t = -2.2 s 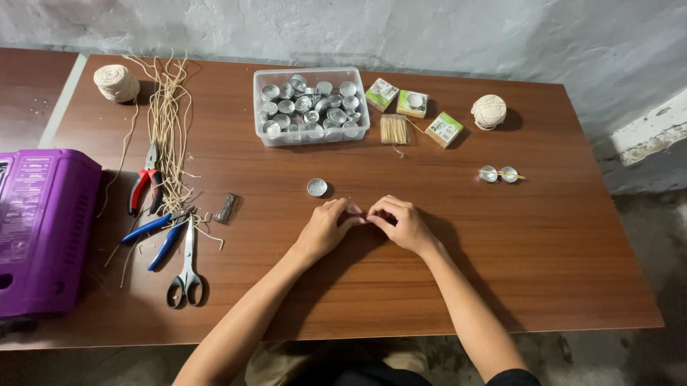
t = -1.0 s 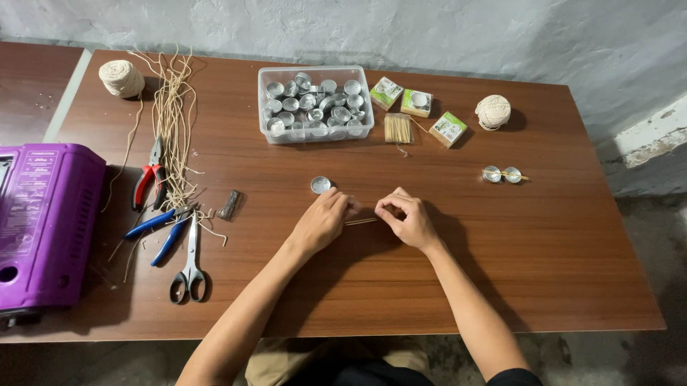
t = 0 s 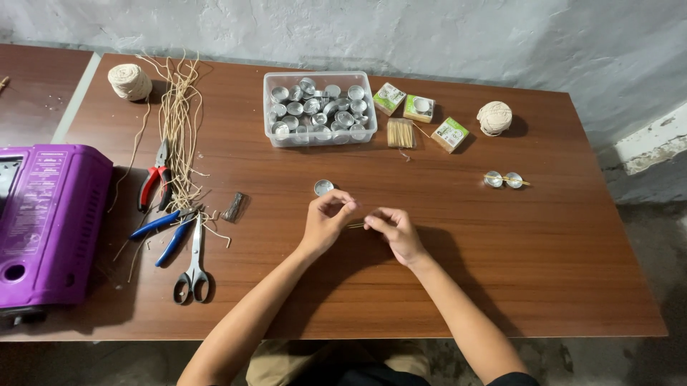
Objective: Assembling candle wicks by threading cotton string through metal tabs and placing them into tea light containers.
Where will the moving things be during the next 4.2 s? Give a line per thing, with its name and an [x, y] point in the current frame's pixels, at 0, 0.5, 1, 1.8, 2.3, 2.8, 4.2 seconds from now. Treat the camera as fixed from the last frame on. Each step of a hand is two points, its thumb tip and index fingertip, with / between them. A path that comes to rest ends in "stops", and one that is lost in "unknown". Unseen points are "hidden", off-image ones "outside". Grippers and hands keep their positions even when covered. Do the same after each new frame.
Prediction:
pair of wooden toothpicks: [360, 225] [361, 224] [365, 223] [367, 213] stops
short cotton wick with metal tab: hidden [347, 214] [350, 217] hidden hidden [361, 219] [360, 223]
left hand: [357, 203]/[354, 202] [353, 199]/[348, 192] [353, 200]/[348, 192] [366, 211]/[365, 208] stops
right hand: [366, 218]/[364, 220] [368, 226]/[372, 220] [372, 230]/[383, 228] [370, 216]/[370, 209] [375, 213]/[370, 206] stops

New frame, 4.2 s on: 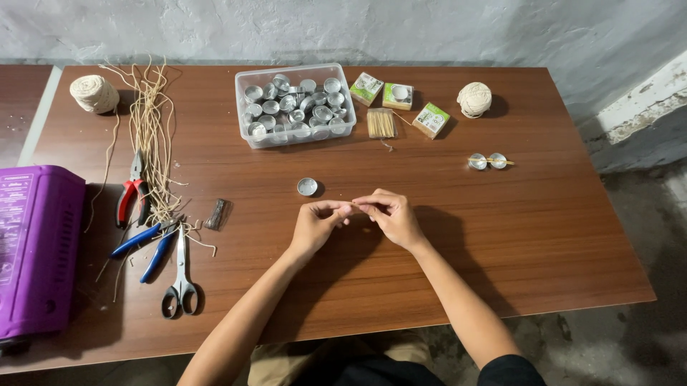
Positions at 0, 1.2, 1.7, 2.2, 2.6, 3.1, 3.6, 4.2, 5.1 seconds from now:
pair of wooden toothpicks: [353, 205] hidden hidden hidden hidden [347, 201] [350, 217] [352, 205] [347, 228]
left hand: [352, 209]/[351, 205] [352, 208]/[351, 207] [353, 211]/[350, 207] [353, 205]/[352, 204] [353, 207]/[350, 204] [347, 213]/[343, 209] [347, 213]/[343, 209] [349, 212]/[345, 209] [348, 231]/[345, 225]
right hand: [360, 206]/[355, 202] [360, 206]/[352, 204] [358, 207]/[351, 205] [357, 205]/[352, 202] [356, 206]/[350, 204] [365, 203]/[353, 202] [355, 214]/[348, 214] [360, 204]/[355, 202] [351, 227]/[348, 226]

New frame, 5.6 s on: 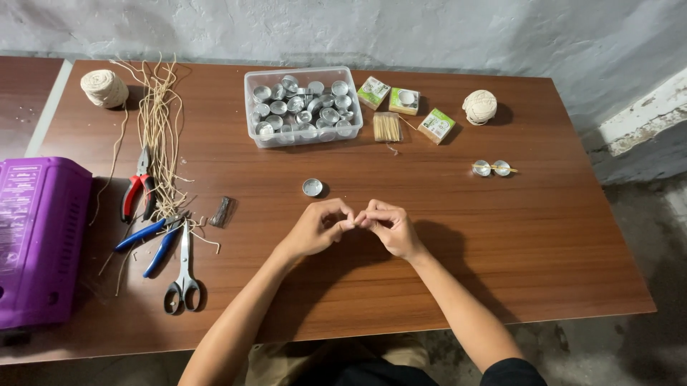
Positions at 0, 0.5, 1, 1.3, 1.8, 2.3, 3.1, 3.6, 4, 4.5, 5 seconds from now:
pair of wooden toothpicks: [355, 223] [353, 205] [353, 212] [352, 221] [354, 225] [356, 211] [355, 205] [358, 211] [360, 212] [357, 211] hidden
left hand: [355, 223]/[353, 224] [352, 214]/[346, 213] [345, 216]/[341, 216] [344, 220]/[340, 216] [349, 220]/[350, 222] [351, 207]/[357, 210] [350, 207]/[357, 206] [356, 211]/[359, 207] [357, 216]/[359, 211] [355, 212]/[356, 206] [354, 220]/[355, 213]
right hand: [357, 220]/[353, 222] [365, 207]/[358, 203] [366, 212]/[356, 210] [358, 220]/[352, 211] [359, 224]/[359, 208] [361, 210]/[365, 195] [362, 207]/[368, 194] [362, 213]/[359, 207] [359, 213]/[358, 211] [360, 216]/[356, 209] [359, 222]/[356, 216]

